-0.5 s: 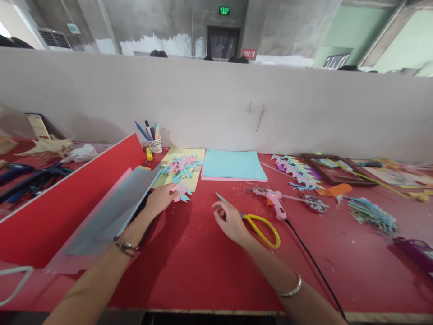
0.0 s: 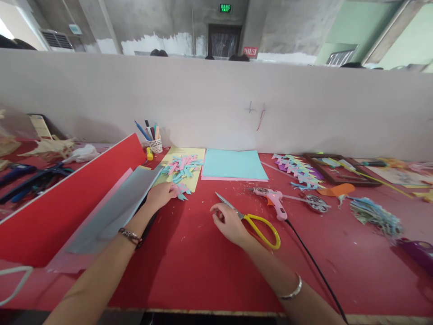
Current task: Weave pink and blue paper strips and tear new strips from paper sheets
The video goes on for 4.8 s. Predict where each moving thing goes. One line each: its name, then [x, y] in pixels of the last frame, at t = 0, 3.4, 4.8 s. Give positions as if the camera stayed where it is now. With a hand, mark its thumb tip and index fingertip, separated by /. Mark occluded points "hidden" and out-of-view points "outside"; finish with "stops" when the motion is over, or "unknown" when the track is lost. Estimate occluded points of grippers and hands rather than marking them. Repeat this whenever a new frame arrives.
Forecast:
scissors with yellow and red handles: [250, 223] [250, 223] [208, 175]
pink glue gun: [274, 199] [277, 187] [275, 188]
long blue paper sheet: [113, 211] [178, 206] [191, 257]
left hand: [176, 190]/[176, 191] [158, 237]/[171, 226] [201, 275]/[212, 276]
right hand: [215, 216]/[210, 215] [281, 192]/[277, 183] [214, 179]/[213, 174]

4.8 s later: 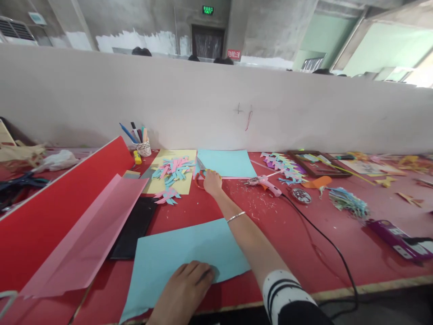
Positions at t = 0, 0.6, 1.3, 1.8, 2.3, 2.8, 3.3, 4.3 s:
long blue paper sheet: [189, 259] [203, 248] [204, 244] [204, 246] [209, 253] [249, 260] stops
left hand: [201, 276]/[212, 275] [199, 271]/[201, 276] [172, 269]/[167, 271] [150, 286]/[148, 280] outside [228, 266]/[233, 235] [222, 238]/[216, 218] [205, 248]/[200, 231]
right hand: [207, 180]/[206, 175] [226, 265]/[224, 270] [210, 261]/[214, 255] [268, 250]/[253, 239] [247, 218]/[237, 221] [240, 208]/[236, 217] [237, 227]/[233, 218] [201, 221]/[205, 227]

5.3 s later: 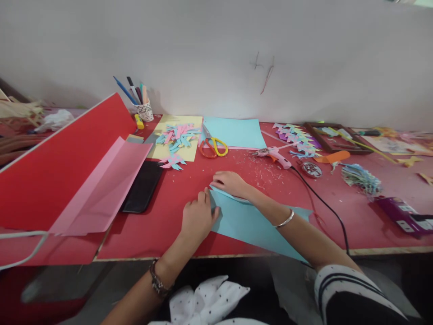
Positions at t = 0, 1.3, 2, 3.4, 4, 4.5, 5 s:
long blue paper sheet: [254, 223] [254, 246] [249, 245] [245, 236] [244, 236] [243, 224] [242, 227]
left hand: [214, 206]/[206, 189] [215, 212]/[214, 195] [225, 224]/[223, 206] [232, 222]/[225, 199] [232, 221]/[224, 198] [231, 222]/[221, 202] [227, 225]/[223, 203]
right hand: [210, 184]/[216, 188] [218, 190]/[225, 199] [226, 195]/[237, 201] [227, 193]/[237, 200] [228, 195]/[236, 201] [234, 200]/[232, 201] [224, 214]/[218, 200]

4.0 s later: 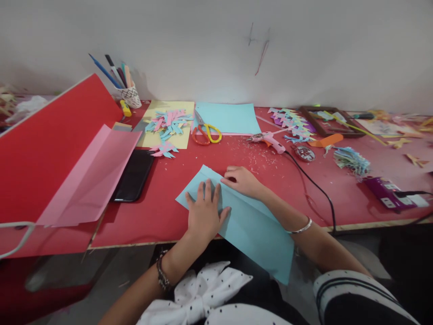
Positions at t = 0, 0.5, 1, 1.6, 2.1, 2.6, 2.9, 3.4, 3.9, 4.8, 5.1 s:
long blue paper sheet: [238, 218] [237, 207] [236, 210] [234, 208] [228, 203] stops
narrow blue paper strip: hidden hidden hidden hidden [231, 187] [227, 187] [224, 185] [223, 185] [223, 184] [225, 180] [230, 177]
left hand: [226, 205]/[218, 184] [225, 206]/[215, 188] [221, 209]/[217, 189] [221, 209]/[214, 185] [216, 210]/[196, 188] [212, 210]/[203, 192] [213, 207]/[204, 185] [216, 208]/[204, 183] [217, 209]/[208, 183] stops
right hand: [222, 180]/[230, 186] [228, 185]/[227, 187] [218, 199]/[213, 186] [255, 212]/[253, 190] [239, 198]/[238, 182] [199, 182]/[204, 184] [200, 178]/[209, 181] [205, 177]/[214, 183] [208, 178]/[219, 182] [220, 177]/[231, 180] [222, 173]/[233, 177]

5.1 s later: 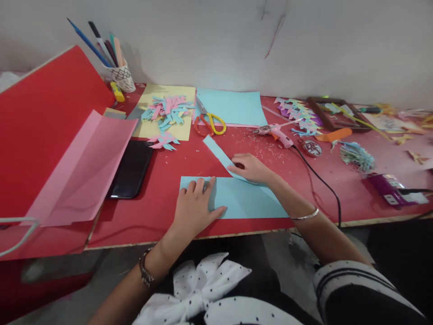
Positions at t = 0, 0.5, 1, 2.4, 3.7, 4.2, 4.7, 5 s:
long blue paper sheet: [234, 199] [228, 201] [228, 202] [210, 206] stops
narrow blue paper strip: [236, 172] [232, 177] [239, 170] [223, 178] [223, 173] [223, 168] [225, 171] [226, 157]
left hand: [221, 206]/[213, 179] [225, 202]/[224, 183] [228, 202]/[229, 184] [205, 206]/[208, 189] stops
right hand: [227, 168]/[238, 172] [228, 176]/[239, 182] [233, 171]/[246, 175] [238, 181]/[246, 186] [236, 181]/[246, 187] [237, 179]/[245, 184] [241, 179]/[248, 184] [245, 171]/[251, 176]

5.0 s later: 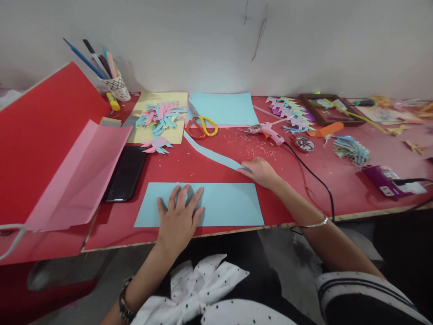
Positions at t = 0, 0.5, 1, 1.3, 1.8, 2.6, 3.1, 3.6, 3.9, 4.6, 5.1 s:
long blue paper sheet: [202, 205] [202, 205] [203, 206] [203, 205] [203, 205] [208, 217] [225, 167] [218, 192] [221, 198] [218, 195] [218, 202]
narrow blue paper strip: [216, 157] [231, 156] [211, 89] [188, 12] [195, 112] stops
left hand: [197, 206]/[201, 190] [196, 206]/[202, 189] [193, 206]/[201, 189] [193, 206]/[202, 189] [193, 206]/[202, 190] [192, 206]/[188, 189] [194, 202]/[187, 190] [188, 193]/[189, 179] [206, 227]/[213, 206] [195, 193]/[193, 190] [196, 199]/[192, 196]
right hand: [237, 170]/[244, 174] [256, 166]/[255, 175] unknown

